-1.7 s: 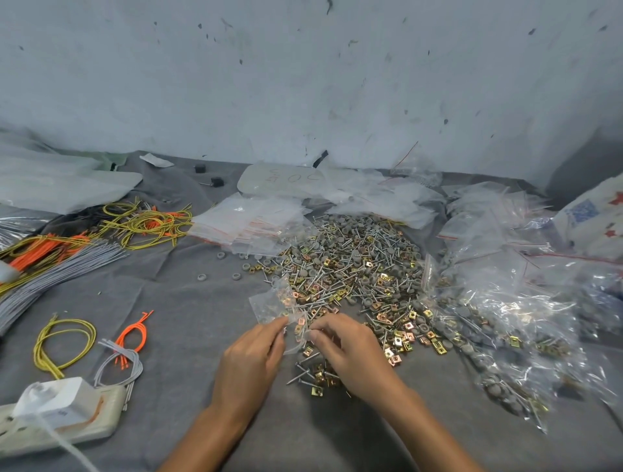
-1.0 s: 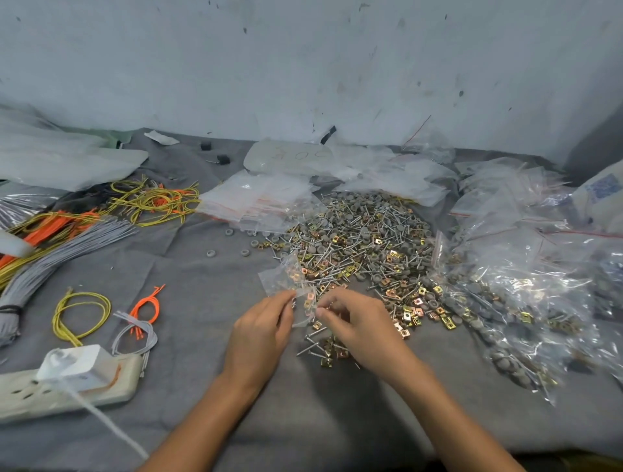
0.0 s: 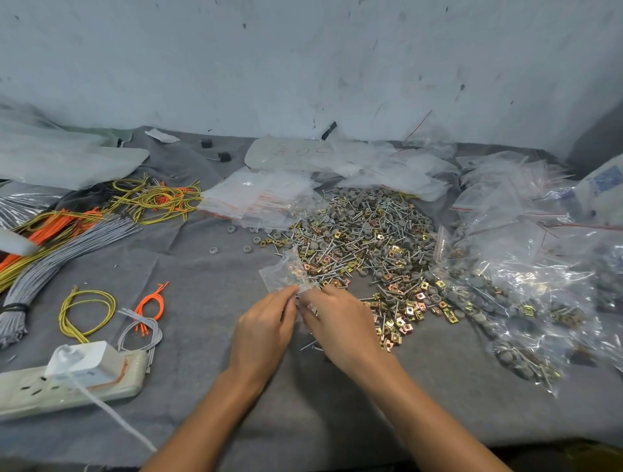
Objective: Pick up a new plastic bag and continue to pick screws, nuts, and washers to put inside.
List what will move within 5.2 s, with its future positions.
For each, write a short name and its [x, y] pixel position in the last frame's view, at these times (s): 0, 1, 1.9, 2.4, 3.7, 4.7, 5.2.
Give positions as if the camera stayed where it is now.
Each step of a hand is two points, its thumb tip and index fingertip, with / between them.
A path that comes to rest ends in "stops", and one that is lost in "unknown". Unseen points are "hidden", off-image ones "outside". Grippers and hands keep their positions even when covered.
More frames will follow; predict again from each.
right hand: [301, 303]/[301, 302] [375, 275]/[373, 272] [299, 308]/[295, 299] [353, 268]/[352, 264] [371, 267]/[372, 273] stops

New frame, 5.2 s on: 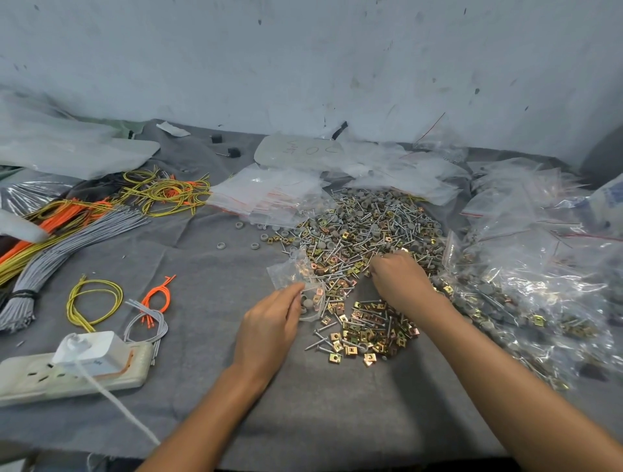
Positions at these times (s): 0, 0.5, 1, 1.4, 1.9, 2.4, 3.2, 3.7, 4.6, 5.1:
right hand: [379, 268]/[377, 276] [319, 311]/[318, 309] [313, 305]/[317, 308] [400, 272]/[402, 278] [390, 279]/[395, 283] [303, 298]/[307, 296] [388, 255]/[400, 265] [390, 264]/[392, 267] [321, 309]/[317, 306] [354, 295]/[350, 300]

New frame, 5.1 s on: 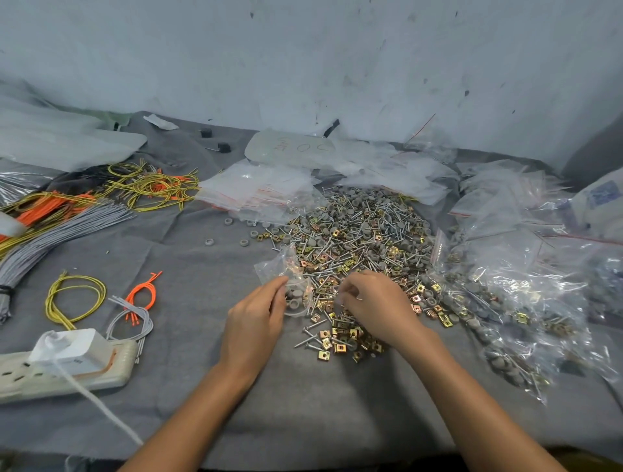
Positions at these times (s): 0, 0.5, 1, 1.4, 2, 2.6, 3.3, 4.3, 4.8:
right hand: [343, 292]/[340, 298] [328, 311]/[337, 314] [328, 313]/[331, 297] [321, 314]/[323, 295] [295, 299]/[293, 295] [326, 306]/[327, 307] [335, 292]/[330, 286] [296, 297]/[304, 296] [302, 289]/[297, 288]

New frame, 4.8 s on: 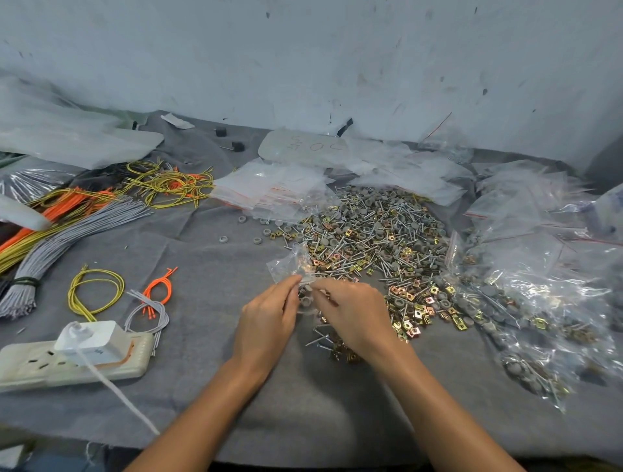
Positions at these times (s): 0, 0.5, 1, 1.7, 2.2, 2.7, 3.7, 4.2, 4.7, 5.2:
right hand: [314, 288]/[309, 286] [329, 310]/[336, 313] [334, 302]/[335, 308] [352, 291]/[348, 305] [307, 287]/[306, 291] [302, 298]/[306, 290] [340, 279]/[339, 287] [352, 279]/[350, 296] [350, 291]/[340, 283] [315, 297]/[316, 300]

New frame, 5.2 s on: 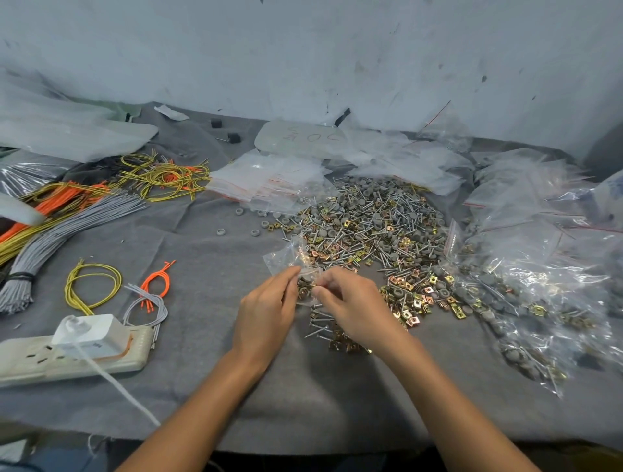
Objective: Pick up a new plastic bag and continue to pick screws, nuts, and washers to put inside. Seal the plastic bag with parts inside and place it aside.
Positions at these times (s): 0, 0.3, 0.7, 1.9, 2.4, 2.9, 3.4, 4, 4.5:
clear zip bag with hardware: [292, 268] [291, 265] [293, 271] [344, 272] [336, 293] [343, 295] [337, 284] [344, 298] [422, 296]
left hand: [294, 283]/[297, 267] [295, 285]/[298, 269] [316, 309]/[301, 287] [305, 246]/[307, 244] [321, 245]/[323, 250] [329, 255]/[337, 247] [324, 246]/[324, 240] [314, 254]/[321, 257] [350, 266]/[354, 259]
right hand: [314, 288]/[315, 291] [301, 284]/[309, 286] [320, 275]/[316, 269] [353, 231]/[354, 228] [333, 245]/[335, 244] [330, 248]/[340, 251] [373, 253]/[374, 255] [418, 287]/[419, 273] [432, 271]/[418, 279]

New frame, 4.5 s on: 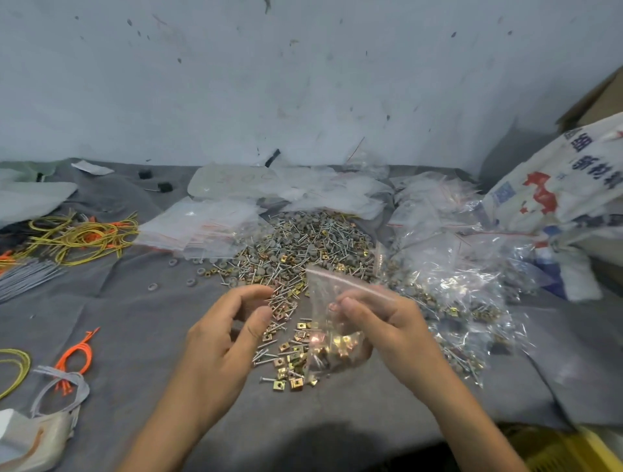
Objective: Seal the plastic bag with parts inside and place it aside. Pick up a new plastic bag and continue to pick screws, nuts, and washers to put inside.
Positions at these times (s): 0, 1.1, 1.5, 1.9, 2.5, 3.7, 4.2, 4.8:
clear zip bag with hardware: [343, 321] [433, 268] stops
empty clear zip bag: hidden hidden [212, 230] [221, 224] [234, 262] [235, 315] [232, 332] [221, 349]
left hand: [270, 307]/[275, 298] [221, 269]/[229, 269] [214, 251]/[221, 243] [220, 236]/[210, 235] [214, 220]/[225, 223] [248, 359]/[228, 369] [228, 371]/[217, 364] [196, 348]/[213, 332]
right hand: [346, 298]/[336, 306] [452, 255]/[473, 255] [330, 345]/[329, 331] [331, 347]/[329, 335] [313, 327]/[318, 313] [243, 341]/[242, 350] [220, 357]/[238, 367] [224, 372]/[221, 352]

